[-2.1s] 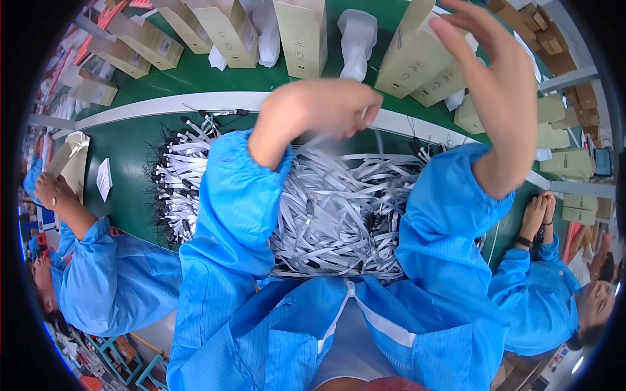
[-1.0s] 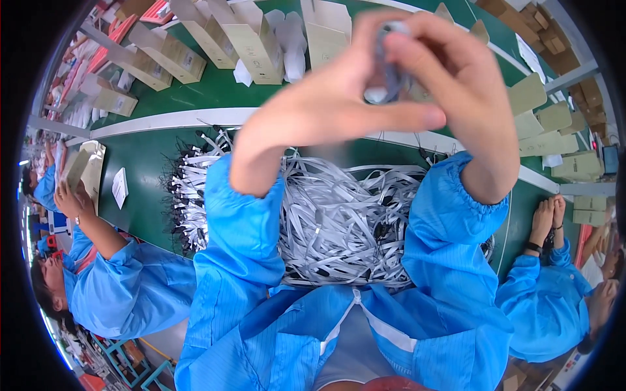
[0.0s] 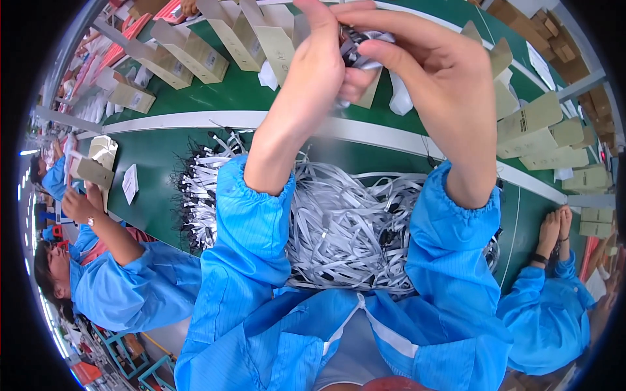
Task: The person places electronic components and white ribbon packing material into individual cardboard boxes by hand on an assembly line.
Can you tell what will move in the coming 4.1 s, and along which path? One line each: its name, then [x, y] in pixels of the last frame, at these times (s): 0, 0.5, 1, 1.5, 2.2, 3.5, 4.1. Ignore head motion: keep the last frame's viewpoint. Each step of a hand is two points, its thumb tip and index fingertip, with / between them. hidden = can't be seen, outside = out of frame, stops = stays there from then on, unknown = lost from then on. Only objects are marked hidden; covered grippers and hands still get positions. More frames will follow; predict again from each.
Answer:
white ribbon lanyard with black clip: [362, 49] [386, 59] [440, 23] hidden hidden hidden hidden
white ribbon lanyard with black clip: hidden hidden hidden hidden [320, 69] [324, 41] [382, 52]
left hand: [297, 10]/[365, 28] outside/[407, 12] [373, 151]/[372, 130] [384, 190]/[387, 175] [213, 2]/outside outside [350, 6]/[383, 36]
right hand: [364, 56]/[351, 25] [383, 59]/[373, 22] [476, 9]/outside [425, 21]/[427, 9] [365, 137]/[302, 118] [374, 51]/[370, 41] [408, 36]/[395, 26]

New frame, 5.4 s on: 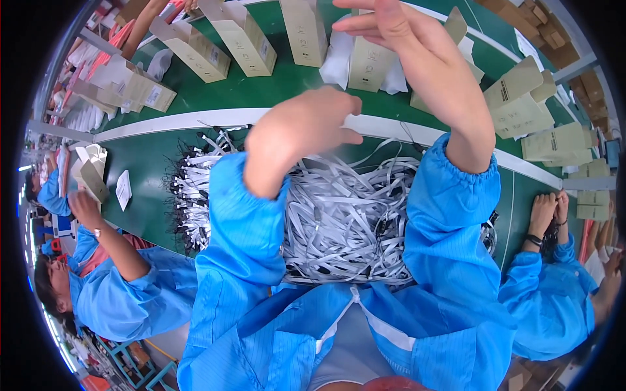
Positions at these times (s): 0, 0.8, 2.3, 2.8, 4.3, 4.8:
white ribbon lanyard with black clip: hidden [301, 109] [391, 44] [314, 12] outside hidden
left hand: [342, 133]/[352, 111] [255, 44]/[258, 15] [414, 65]/outside outside [238, 264]/[210, 241] [259, 229]/[229, 194]
right hand: outside/[347, 13] [388, 117]/[282, 127] [417, 3]/[406, 20] [349, 32]/[346, 24] outside [343, 88]/[353, 83]

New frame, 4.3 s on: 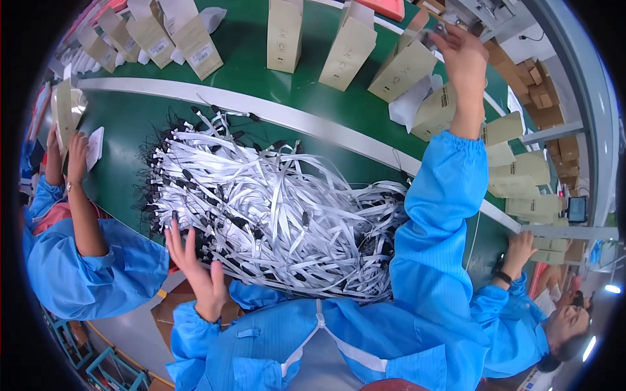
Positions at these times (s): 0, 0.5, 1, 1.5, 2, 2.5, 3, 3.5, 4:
white ribbon lanyard with black clip: hidden hidden [345, 146] [398, 160] [262, 109] [276, 82] [341, 63] [284, 106] [505, 63]
left hand: [217, 258]/[188, 227] [248, 224]/[219, 180] [284, 196]/[246, 137] [327, 162]/[321, 196] [249, 98]/[262, 89] [254, 97]/[272, 89] [314, 134]/[318, 144] [287, 114]/[293, 122] [324, 149]/[327, 140]
right hand: [442, 30]/[449, 26] [375, 108]/[379, 104] [329, 146]/[340, 145] [544, 100]/[530, 97] [266, 158]/[274, 140] [302, 73]/[305, 94] [317, 50]/[317, 69] [280, 81]/[277, 103] [539, 67]/[499, 44]

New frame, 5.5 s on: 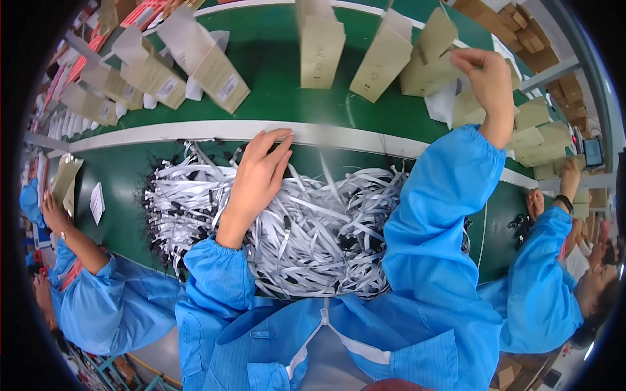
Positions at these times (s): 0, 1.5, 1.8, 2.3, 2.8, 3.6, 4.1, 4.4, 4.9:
white ribbon lanyard with black clip: hidden [303, 109] [223, 142] [224, 100] [298, 109] [431, 6] [418, 28] [431, 53] [448, 94]
left hand: [287, 156]/[291, 141] [246, 143]/[252, 166] [193, 136]/[203, 146] [203, 140]/[209, 140] [257, 143]/[268, 130] [274, 173]/[287, 162] [274, 176]/[282, 165] [273, 175]/[283, 161] [273, 175]/[285, 161]
right hand: [454, 62]/[452, 56] outside [244, 161]/[238, 112] [225, 107]/[235, 102] [293, 5]/[276, 24] outside [428, 6]/[406, 16] [440, 14]/[437, 12] [436, 68]/[443, 78]

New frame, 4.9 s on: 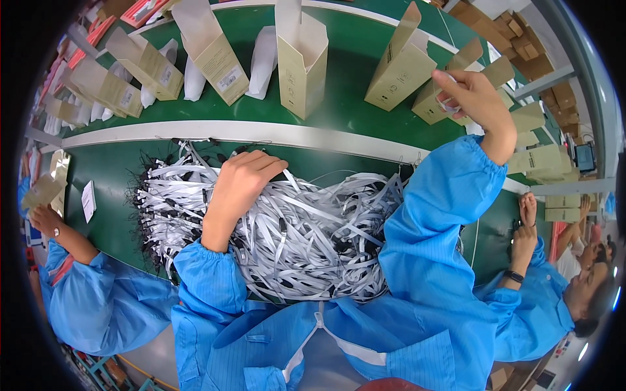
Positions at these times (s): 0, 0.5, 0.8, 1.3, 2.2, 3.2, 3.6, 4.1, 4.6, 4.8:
white ribbon lanyard with black clip: [447, 101] [454, 99] [460, 77] [460, 55] hidden hidden hidden hidden hidden hidden
white ribbon lanyard with black clip: hidden hidden hidden hidden [213, 137] [231, 127] [224, 126] [290, 140] [439, 53] [430, 47]
left hand: [270, 177]/[282, 163] [272, 177]/[284, 163] [270, 177]/[283, 163] [272, 178]/[283, 165] [213, 135]/[224, 131] [206, 129]/[210, 108] [189, 137]/[185, 111] [269, 149]/[265, 128] [282, 165]/[274, 154] [275, 168]/[268, 158]
right hand: [438, 74]/[443, 84] [441, 88]/[444, 88] [459, 74]/[457, 73] [458, 59]/[457, 64] [234, 151]/[257, 147] [239, 146]/[244, 97] [238, 139]/[247, 139] [287, 36]/[273, 63] [533, 50]/[496, 44] [442, 7]/[433, 31]

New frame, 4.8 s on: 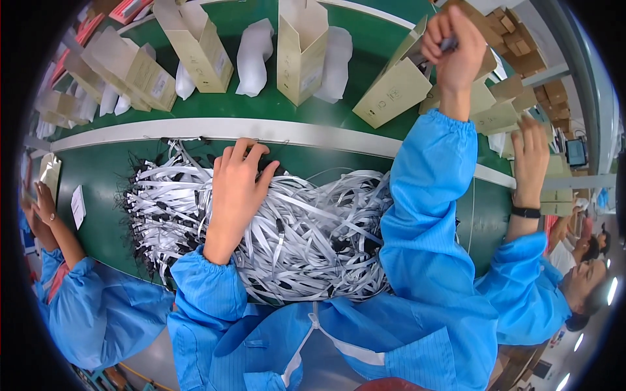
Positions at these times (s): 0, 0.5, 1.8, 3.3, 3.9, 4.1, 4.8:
white ribbon lanyard with black clip: hidden hidden [402, 64] [308, 75] [455, 32] [463, 33] hidden
open beige cardboard box: [301, 54] [301, 54] [301, 54] [301, 54] [301, 54] [301, 54] [406, 78]
left hand: [272, 165]/[264, 154] [272, 167]/[265, 161] [222, 139]/[225, 130] [262, 138]/[248, 102] [271, 160]/[268, 153] stops
right hand: [459, 8]/[447, 31] [461, 40]/[455, 43] [546, 48]/[523, 33] [330, 33]/[300, 75] [535, 50]/[503, 29] [549, 57]/[519, 40] [421, 29]/[417, 15]

